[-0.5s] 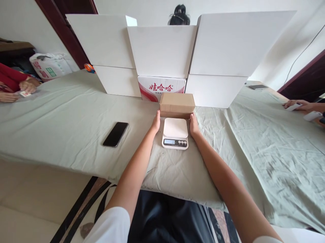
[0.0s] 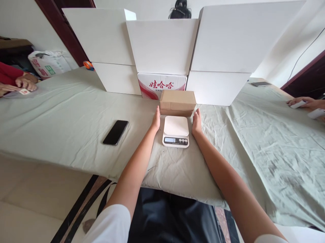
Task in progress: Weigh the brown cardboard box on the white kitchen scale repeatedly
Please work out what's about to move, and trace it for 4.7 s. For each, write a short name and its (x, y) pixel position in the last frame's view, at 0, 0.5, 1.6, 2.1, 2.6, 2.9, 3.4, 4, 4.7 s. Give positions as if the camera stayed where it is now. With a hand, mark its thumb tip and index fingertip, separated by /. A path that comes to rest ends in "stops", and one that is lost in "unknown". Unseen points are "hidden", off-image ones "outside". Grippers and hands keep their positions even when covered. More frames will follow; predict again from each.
brown cardboard box: (178, 103) (178, 101) (180, 114) (180, 115) (180, 115) (180, 115) (179, 115) (180, 114) (177, 104)
left hand: (156, 108)/(157, 105) (157, 107)/(159, 102) (152, 104)/(146, 118) (155, 107)/(148, 120) (146, 107)/(146, 120) (146, 108)/(147, 120) (145, 109)/(151, 117) (149, 109)/(153, 117) unknown
right hand: (195, 111)/(197, 107) (194, 111)/(191, 105) unknown

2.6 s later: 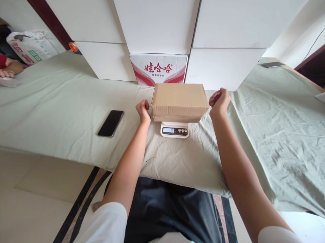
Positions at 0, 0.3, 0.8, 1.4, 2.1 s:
brown cardboard box: (180, 103) (180, 103) (179, 103) (180, 102) (177, 90)
left hand: (141, 94)/(143, 109) (141, 95)/(144, 109) (140, 97)/(147, 105) (144, 97)/(150, 106) unknown
right hand: (221, 86)/(216, 97) (211, 83)/(209, 93) (208, 82)/(203, 95) (204, 81)/(198, 95) (200, 89)/(191, 88)

